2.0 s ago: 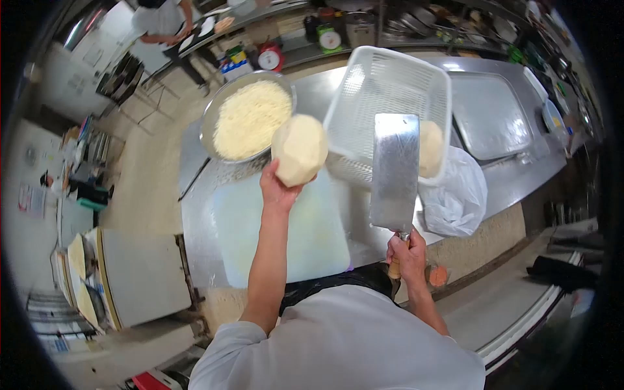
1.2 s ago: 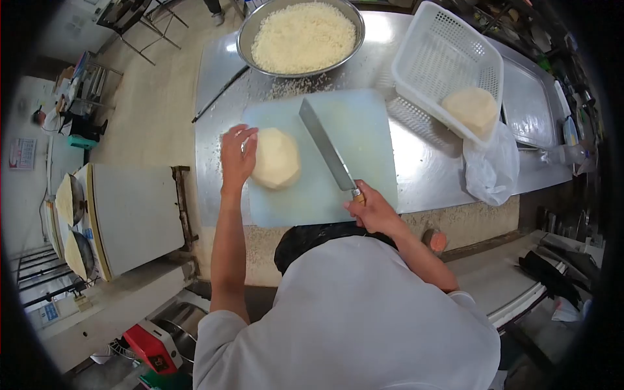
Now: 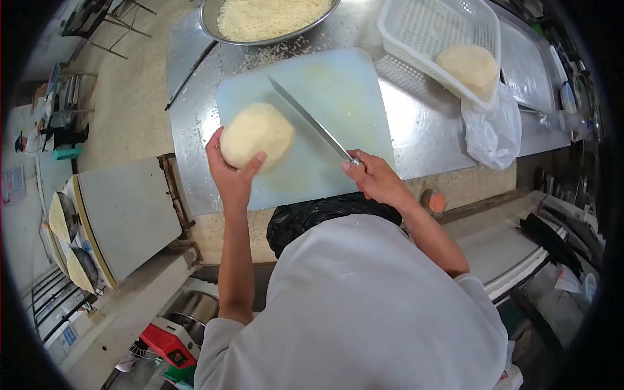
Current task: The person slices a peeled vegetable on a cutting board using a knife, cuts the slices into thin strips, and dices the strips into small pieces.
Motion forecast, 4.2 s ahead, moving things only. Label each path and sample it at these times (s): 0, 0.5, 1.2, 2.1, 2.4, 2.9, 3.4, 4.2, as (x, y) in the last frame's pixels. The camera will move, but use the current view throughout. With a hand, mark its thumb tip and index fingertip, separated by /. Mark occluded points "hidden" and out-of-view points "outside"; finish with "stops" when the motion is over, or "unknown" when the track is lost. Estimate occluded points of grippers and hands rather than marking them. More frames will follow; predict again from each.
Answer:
steel cleaver with wooden handle: (314, 121) (317, 120) (318, 135) (300, 125) (294, 121) (296, 120) (298, 125) (287, 125)
peeled pale round vegetable: (256, 136) (276, 131) (294, 149) stops
left hand: (260, 151)/(229, 128) (272, 116)/(267, 100) (284, 129)/(290, 119) (283, 127)/(288, 116) (281, 127)/(283, 117) (280, 127)/(283, 118) (283, 127)/(284, 119) (276, 128)/(279, 122)
right hand: (343, 163)/(347, 159) (345, 162)/(348, 159) (357, 184)/(359, 178) (337, 173)/(341, 171) (319, 156)/(323, 154) (323, 162)/(329, 166) (330, 173)/(338, 180) (317, 164)/(326, 164)

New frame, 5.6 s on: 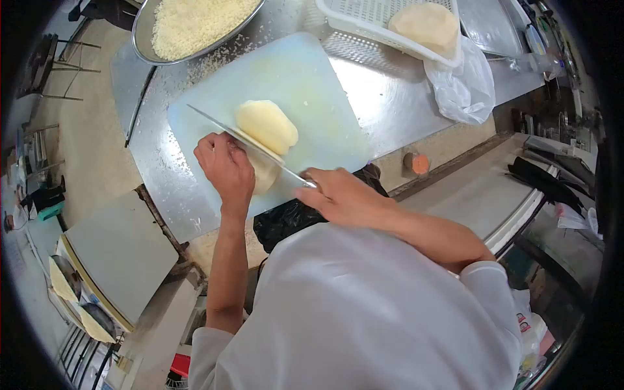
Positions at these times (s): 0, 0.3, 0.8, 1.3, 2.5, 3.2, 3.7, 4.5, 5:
steel cleaver with wooden handle: (252, 144) (243, 138) (244, 141) (247, 146) (246, 148) (247, 149) (256, 159) (270, 170) (253, 158)
left hand: (230, 151)/(231, 139) (229, 152)/(231, 140) (232, 151)/(233, 140) (228, 151)/(231, 141) (226, 155)/(230, 146) (226, 155)/(228, 145) (228, 165)/(227, 156) (229, 162)/(228, 150) (228, 165)/(229, 151)
right hand: (298, 192)/(311, 191) (283, 177)/(293, 175) (284, 176)/(288, 167) (287, 183)/(295, 177) (288, 185)/(297, 180) (283, 180)/(293, 177) (294, 192)/(299, 184) (331, 223)/(329, 203) (302, 200)/(307, 190)

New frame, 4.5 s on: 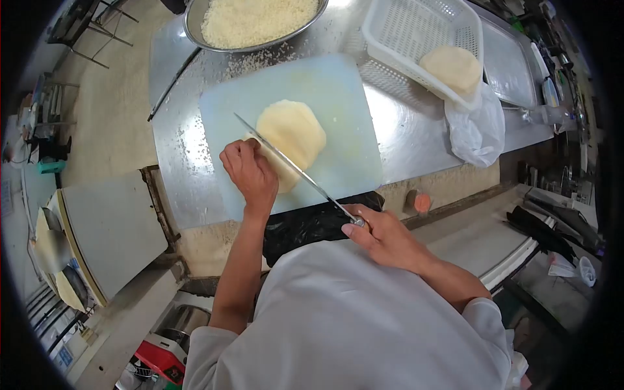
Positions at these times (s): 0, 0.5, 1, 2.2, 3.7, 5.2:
steel cleaver with wooden handle: (297, 170) (281, 157) (286, 162) (276, 159) (274, 150) (287, 144)
peeled pale round vegetable: (277, 168) (273, 169) (275, 168) (274, 172) (262, 169) (264, 160)
left hand: (255, 156)/(258, 145) (254, 159)/(258, 146) (256, 159)/(259, 150) (271, 149)/(251, 134) (255, 168)/(228, 160) (248, 149)/(243, 141)
right hand: (346, 229)/(345, 211) (321, 204)/(326, 197) (334, 217)/(337, 209) (300, 194)/(313, 187) (312, 192)/(311, 179) (322, 182)/(325, 175)

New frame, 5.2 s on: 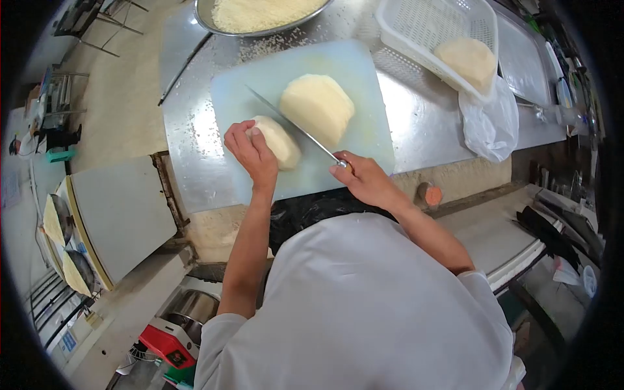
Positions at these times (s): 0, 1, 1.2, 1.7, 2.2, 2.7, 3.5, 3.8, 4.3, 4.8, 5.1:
steel cleaver with wooden handle: (297, 128) (268, 116) (273, 122) (277, 129) (282, 133) (282, 134) (272, 129) (284, 143) (282, 144) (277, 143) (266, 131)
left hand: (258, 132)/(253, 124) (263, 130)/(266, 123) (264, 131)/(268, 123) (262, 131)/(264, 124) (262, 130)/(262, 124) (261, 132)/(263, 126) (258, 136)/(259, 129) (260, 138)/(261, 131) (258, 139)/(259, 131) stops
right hand: (332, 167)/(336, 160) (301, 156)/(310, 153) (316, 173)/(321, 164) (318, 180)/(326, 176) (324, 184)/(333, 183) (319, 181)/(329, 184) (305, 175)/(316, 174) (326, 193)/(335, 190) (324, 195)/(334, 193) (317, 193)/(327, 190) (299, 172)/(309, 169)

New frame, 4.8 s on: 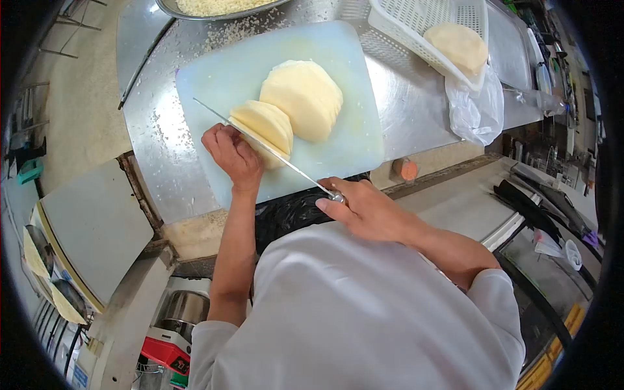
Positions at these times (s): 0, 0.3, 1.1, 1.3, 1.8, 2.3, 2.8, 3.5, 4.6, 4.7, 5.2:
steel cleaver with wooden handle: (265, 146) (248, 131) (263, 148) (244, 137) (264, 155) (263, 159) (267, 160) (250, 152) (239, 142) (243, 151) (245, 144)
peeled pale round vegetable: (260, 149) (258, 149) (258, 151) (256, 152) (257, 152) (254, 154) (255, 154) (254, 154) (250, 156) stops
left hand: (236, 140)/(236, 131) (235, 140)/(235, 133) (235, 141)/(235, 135) (235, 143)/(234, 136) (238, 146)/(234, 133) (240, 154)/(240, 138) (241, 153)/(240, 140) (242, 153)/(240, 141) (240, 156)/(238, 145) stops
right hand: (318, 202)/(324, 194) (292, 177)/(300, 169) (318, 202)/(321, 191) (287, 177)/(296, 171) (321, 213)/(324, 196) (322, 221)/(327, 201) (324, 221)/(329, 200) (305, 209)/(312, 196) (282, 186)/(290, 176) (289, 201)/(298, 189) (282, 188)/(291, 179)

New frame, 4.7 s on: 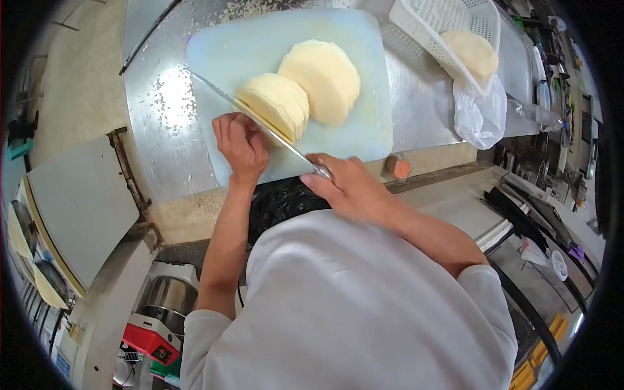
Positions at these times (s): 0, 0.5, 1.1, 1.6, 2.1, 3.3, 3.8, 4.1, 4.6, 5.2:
steel cleaver with wooden handle: (259, 123) (257, 118) (281, 117) (268, 138) (258, 128) (260, 137) (254, 132) (239, 116) (245, 126) (235, 121)
peeled pale round vegetable: (261, 131) (258, 128) (258, 125) (258, 134) (256, 132) (259, 135) (254, 136) stops
left hand: (251, 131)/(251, 118) (249, 128)/(250, 121) (248, 136)/(244, 128) (251, 133)/(249, 124) (250, 136)/(249, 127) (249, 138)/(247, 128) (248, 139)/(248, 132) (247, 139)/(245, 130) (247, 139)/(245, 132) (245, 144)/(245, 138)
right hand: (306, 179)/(313, 168) (295, 167)/(302, 160) (328, 183)/(333, 166) (324, 199)/(329, 183) (306, 182)/(313, 169) (315, 199)/(320, 183) (308, 196)/(314, 178) (284, 163)/(287, 142) (290, 174)/(294, 152) (281, 172)/(287, 155)

